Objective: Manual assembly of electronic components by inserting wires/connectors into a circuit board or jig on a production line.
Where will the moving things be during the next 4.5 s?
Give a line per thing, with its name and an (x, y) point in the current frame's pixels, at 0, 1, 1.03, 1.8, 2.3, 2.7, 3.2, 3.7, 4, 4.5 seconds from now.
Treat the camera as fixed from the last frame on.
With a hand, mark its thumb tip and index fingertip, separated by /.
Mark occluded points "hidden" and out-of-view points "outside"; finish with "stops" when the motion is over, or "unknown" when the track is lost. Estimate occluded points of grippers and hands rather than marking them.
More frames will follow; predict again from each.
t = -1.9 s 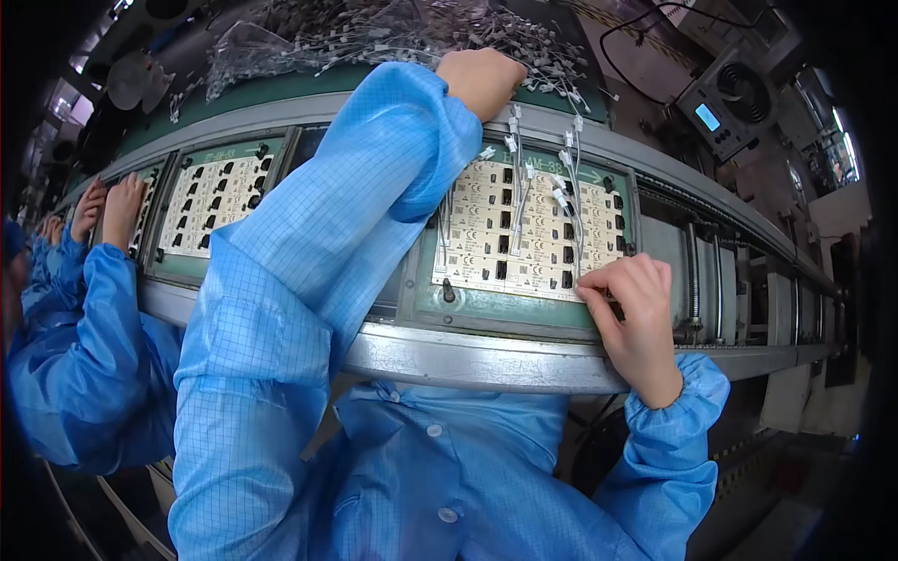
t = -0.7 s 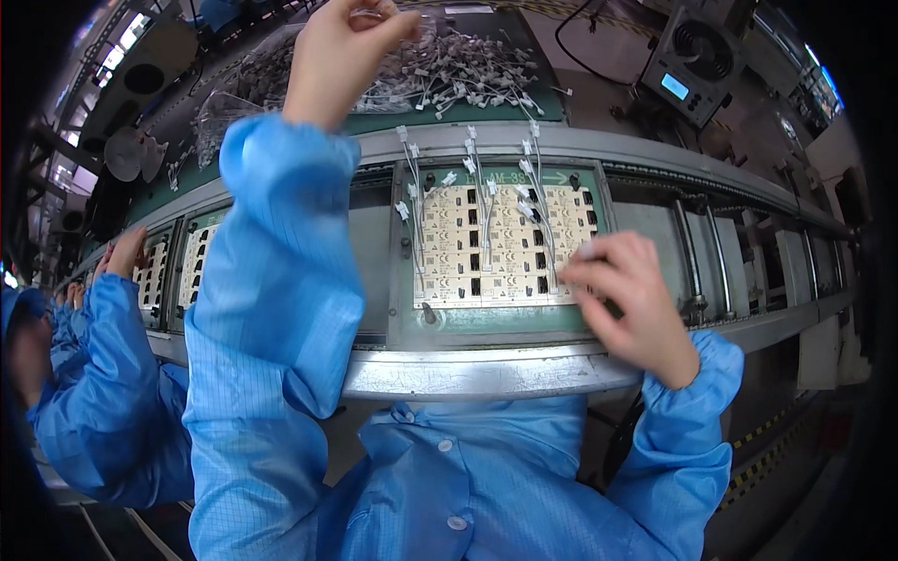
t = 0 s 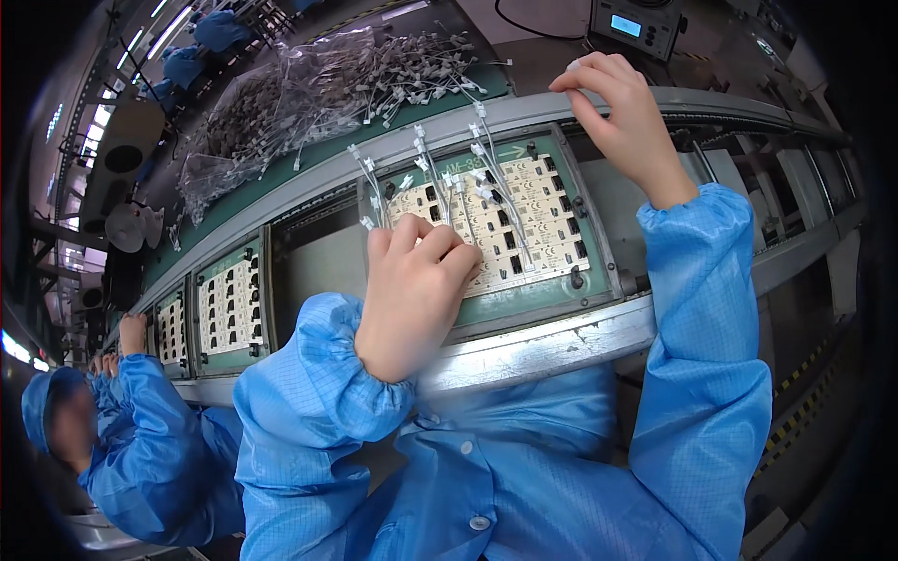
white connector wire: (464, 217) (461, 238) (461, 238) (459, 238) (460, 241) hidden hidden hidden hidden hidden
left hand: (471, 273)/(472, 263) (458, 287)/(464, 273) (462, 289)/(467, 276) (441, 299)/(452, 288) (456, 300)/(459, 290) (477, 222)/(460, 204) (502, 149)/(494, 132) (506, 151)/(511, 142) (503, 155)/(514, 141) (437, 130)/(421, 123)
right hand: (577, 95)/(567, 89) (581, 93)/(571, 87) (583, 93)/(572, 87) (574, 92)/(559, 86) (572, 87)/(559, 80) (561, 111)/(539, 97) (534, 110)/(519, 103) (562, 125)/(560, 125) (558, 132)/(558, 131) (570, 126)/(565, 128)

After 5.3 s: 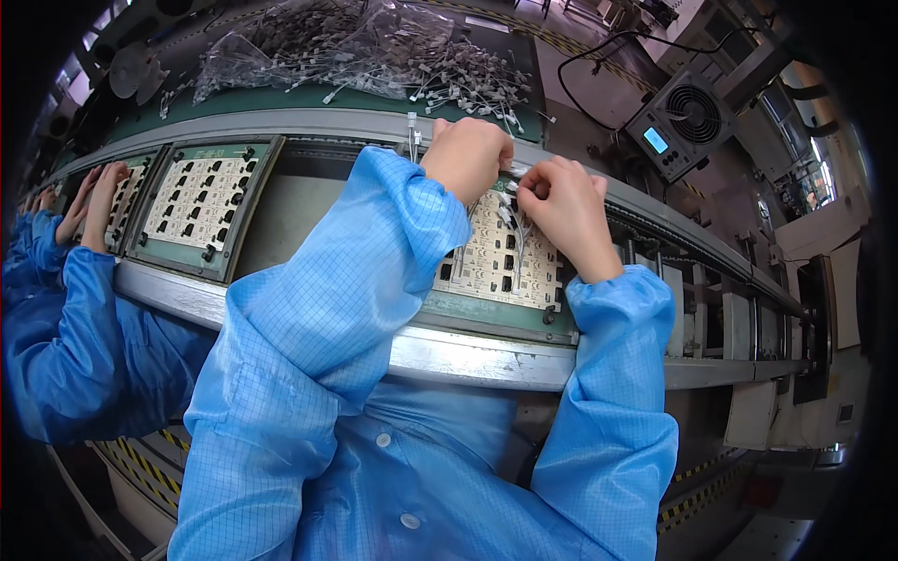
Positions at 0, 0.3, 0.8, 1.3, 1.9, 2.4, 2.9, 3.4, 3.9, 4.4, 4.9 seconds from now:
left hand: (489, 163)/(499, 166) (492, 163)/(509, 163) (496, 168)/(508, 164) (490, 172)/(509, 169) (498, 184)/(510, 171) (417, 132)/(404, 116) (430, 133)/(441, 125) (438, 135)/(436, 119) (442, 154)/(448, 153) (446, 166)/(461, 167) (439, 145)/(433, 138)
right hand: (524, 188)/(534, 189) (534, 182)/(535, 177) (552, 179)/(532, 171) (526, 187)/(538, 186) (531, 193)/(542, 190) (527, 189)/(523, 175) (528, 173)/(529, 158) (455, 147)/(463, 143) (467, 170)/(471, 159) (490, 166)/(488, 159) (474, 174)/(477, 165)

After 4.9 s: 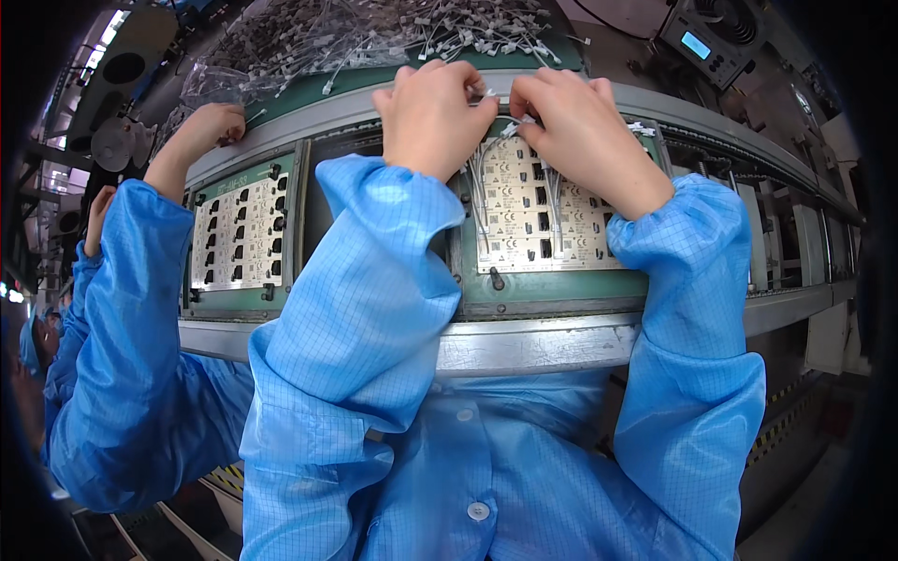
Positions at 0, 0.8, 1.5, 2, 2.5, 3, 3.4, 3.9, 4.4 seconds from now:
green carrier with circuit board: (557, 219) (557, 219) (557, 219) (557, 219) (604, 192) (821, 226) (834, 220) (856, 240) (856, 240)
green carrier with circuit board: (241, 234) (241, 234) (241, 234) (241, 234) (241, 234) (241, 234) (241, 234) (241, 234) (346, 219)
left hand: (480, 101)/(471, 94) (479, 112)/(493, 109) (486, 117)/(507, 112) (444, 55)/(472, 52) (404, 52)/(424, 45) (362, 66)/(374, 57) (366, 73)/(379, 56) (724, 378)/(748, 351) (628, 411)/(670, 384)
right hand: (529, 123)/(529, 113) (529, 114)/(527, 102) (537, 112)/(543, 105) (535, 184)/(502, 168) (511, 313)/(472, 262) (788, 272)/(782, 245) (809, 232)/(805, 219) (573, 245)/(556, 243) (515, 286)/(502, 286)

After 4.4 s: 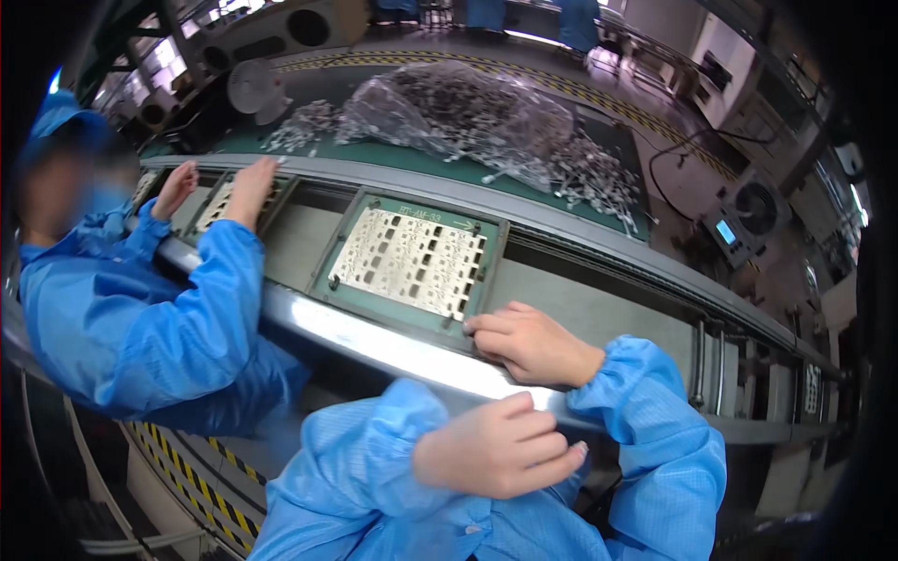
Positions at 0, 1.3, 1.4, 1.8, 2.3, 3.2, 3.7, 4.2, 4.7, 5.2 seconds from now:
green carrier with circuit board: (410, 264) (512, 305) stops
white connector wire: hidden (459, 154) (455, 160) (477, 204) (482, 210) (478, 218) stops
white connector wire: hidden hidden hidden (549, 136) (551, 224) (536, 221) (531, 221) (519, 229) stops
left hand: (543, 458)/(578, 442) (456, 175)/(455, 164) (456, 185)/(456, 173) (472, 225)/(471, 222) (480, 240)/(479, 242) (460, 247)/(463, 246) (463, 252)/(463, 250) (514, 180)/(520, 172) (514, 177)/(517, 172) (513, 172)/(514, 163)
right hand: (498, 358)/(489, 354) (525, 186)/(528, 181) (528, 188)/(531, 183) (558, 119)/(566, 118) (581, 206)/(590, 210) (558, 248)/(559, 247) (548, 251)/(551, 250) (531, 260)/(535, 257) (524, 272)/(527, 271) (529, 285)/(523, 276)

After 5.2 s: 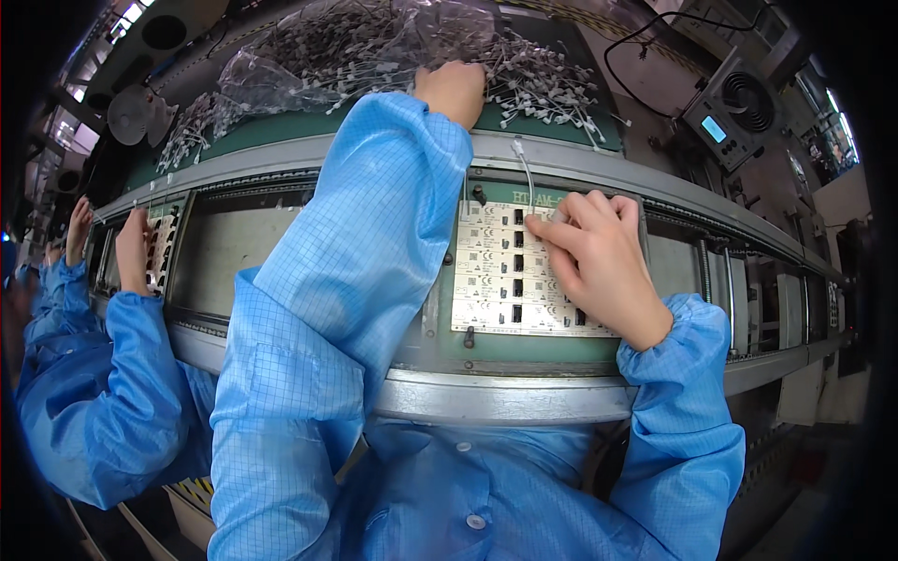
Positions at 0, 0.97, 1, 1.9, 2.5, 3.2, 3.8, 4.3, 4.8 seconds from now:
white connector wire: hidden (445, 135) (456, 148) (447, 188) (457, 194) (454, 161) hidden hidden (480, 203)
white connector wire: hidden (600, 157) (599, 156) (632, 172) (631, 192) (611, 187) (609, 186) (616, 183) hidden
left hand: (474, 97)/(472, 87) (450, 173)/(454, 156) (449, 185)/(457, 168) (448, 234)/(447, 231) (442, 258)/(450, 243) (454, 219)/(460, 209) (476, 222)/(475, 217) (468, 220)/(474, 213) (500, 118)/(514, 106)
right hand: (554, 241)/(542, 231) (618, 158)/(612, 151) (618, 172)/(611, 164) (635, 184)/(635, 177) (629, 206)/(626, 201) (643, 193)/(631, 187) (647, 191)/(634, 180) (658, 195)/(647, 183) (618, 237)/(621, 233)

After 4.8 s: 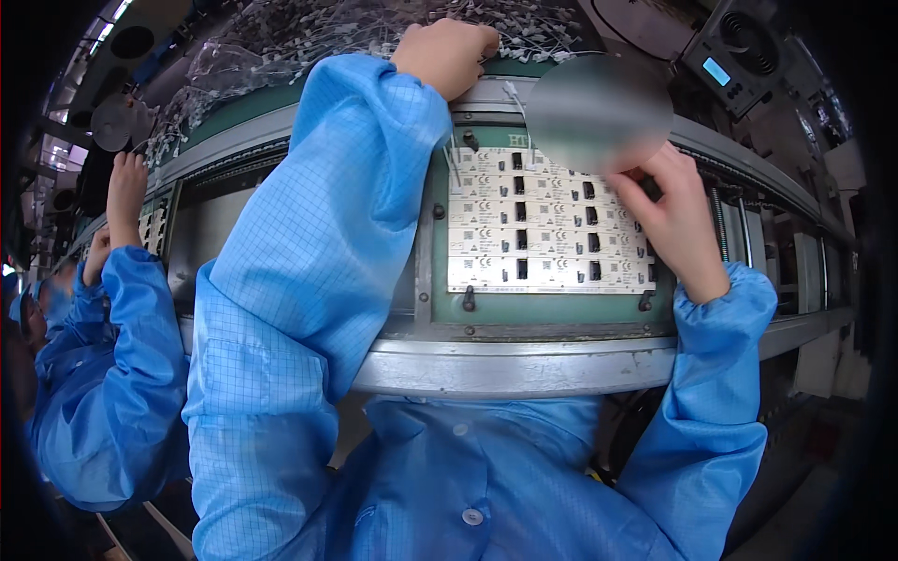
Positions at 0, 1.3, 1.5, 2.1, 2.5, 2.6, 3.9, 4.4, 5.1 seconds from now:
white connector wire: hidden (580, 105) (587, 105) (584, 107) (592, 89) stops
white connector wire: hidden (509, 97) (521, 104) (489, 8) (426, 185) (405, 153) (437, 164) (447, 189) hidden
white connector wire: hidden hidden hidden hidden hidden hidden (618, 2) (644, 99) (592, 133)
left hand: (480, 62)/(495, 50) (494, 99)/(507, 87) (504, 115)/(514, 104) (482, 41)/(479, 34) (459, 229)/(466, 211) (441, 196)/(443, 175) (426, 225)/(433, 210) (490, 103)/(489, 95) (527, 15)/(518, 15)
right hand: (623, 176)/(625, 171) (620, 184)/(626, 181) (623, 185)/(626, 182) (626, 194)/(618, 178) (692, 230)/(689, 219) (682, 237)/(675, 235) outside (671, 138)/(667, 132) (604, 187)/(611, 184)

